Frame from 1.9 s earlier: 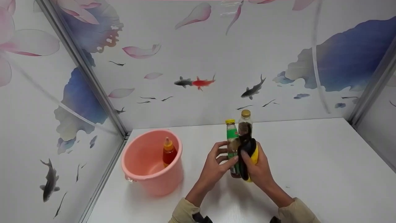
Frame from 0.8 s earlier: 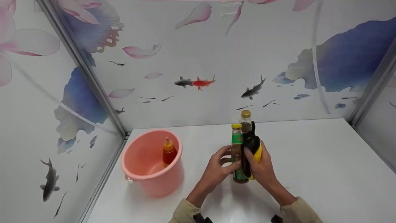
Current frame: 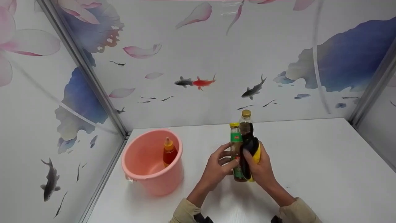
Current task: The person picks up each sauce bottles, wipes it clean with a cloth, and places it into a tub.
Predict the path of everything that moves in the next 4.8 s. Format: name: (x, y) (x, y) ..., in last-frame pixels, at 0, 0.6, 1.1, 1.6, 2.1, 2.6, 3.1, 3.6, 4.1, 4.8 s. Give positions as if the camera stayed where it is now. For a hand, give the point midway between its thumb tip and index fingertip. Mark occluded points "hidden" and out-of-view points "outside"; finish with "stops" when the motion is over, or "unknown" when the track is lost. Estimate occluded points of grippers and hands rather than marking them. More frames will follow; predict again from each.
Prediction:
left hand: (239, 150) (244, 156) (242, 154) (236, 148) (238, 152) (243, 158) (240, 152) (237, 150) (243, 158) (236, 150)

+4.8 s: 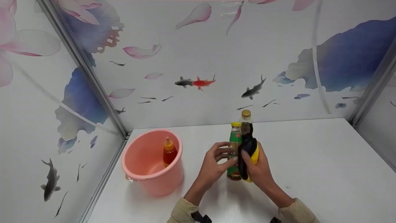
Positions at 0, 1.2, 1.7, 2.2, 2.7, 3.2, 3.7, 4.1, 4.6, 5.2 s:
green-labeled sauce bottle with yellow cap: (235, 152) (238, 159) (234, 153) (231, 148) (234, 154) (236, 155) (222, 140) (194, 133) (167, 136) (169, 149)
yellow and black cloth: (249, 159) (251, 157) (248, 159) (246, 161) (248, 159) (250, 158) (243, 161) stops
left hand: (236, 150) (243, 157) (238, 151) (232, 146) (237, 153) (240, 154) (224, 140) (196, 134) (170, 137) (172, 146)

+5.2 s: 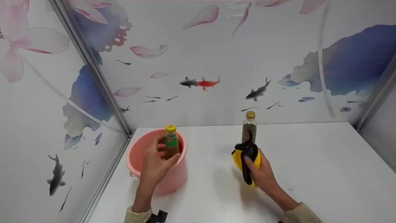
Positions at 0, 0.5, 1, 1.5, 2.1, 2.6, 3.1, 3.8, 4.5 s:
yellow and black cloth: (247, 161) (247, 161) (249, 161) (256, 160) (267, 156) stops
left hand: (177, 145) (177, 146) (181, 140) (219, 143) (238, 146) (243, 144) (249, 141) (251, 140) (248, 143)
right hand: (247, 153) (248, 153) (250, 152) (256, 151) (267, 147) stops

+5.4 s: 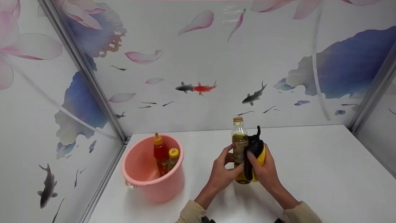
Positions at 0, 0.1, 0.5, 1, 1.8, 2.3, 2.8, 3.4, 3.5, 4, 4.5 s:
clear oil bottle with gold cap: (241, 151) (241, 153) (246, 159) (236, 147) (244, 158) (243, 155) (236, 149) (244, 159) (245, 160) (242, 156) (236, 150)
yellow and black cloth: (255, 157) (255, 156) (261, 153) (252, 161) (258, 158) (257, 159) (251, 163) (257, 159) (258, 159) (256, 160) (250, 163)
left hand: (243, 154) (244, 156) (248, 161) (239, 152) (248, 161) (247, 158) (239, 152) (247, 163) (248, 164) (244, 158) (238, 152)

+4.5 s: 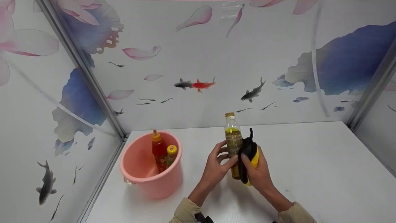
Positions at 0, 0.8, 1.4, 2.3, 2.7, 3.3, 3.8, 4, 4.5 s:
clear oil bottle with gold cap: (235, 146) (242, 157) (237, 149) (241, 156) (240, 157) (234, 150) (237, 153) (240, 156) (241, 157)
yellow and black cloth: (249, 160) (256, 155) (251, 158) (254, 155) (255, 156) (249, 161) (251, 159) (253, 158) (255, 156)
left hand: (236, 148) (246, 158) (239, 150) (244, 157) (243, 158) (238, 151) (240, 154) (243, 157) (244, 157)
right hand: (245, 149) (252, 145) (248, 149) (252, 145) (252, 145) (245, 150) (248, 148) (250, 146) (251, 145)

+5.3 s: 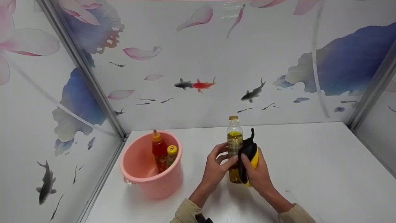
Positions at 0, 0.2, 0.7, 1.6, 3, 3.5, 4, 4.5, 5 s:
clear oil bottle with gold cap: (235, 149) (236, 152) (240, 159) (237, 154) (239, 159) (238, 154) (234, 150) (237, 153) (241, 158)
left hand: (237, 150) (238, 151) (244, 160) (238, 153) (242, 158) (238, 152) (235, 150) (239, 152) (244, 159)

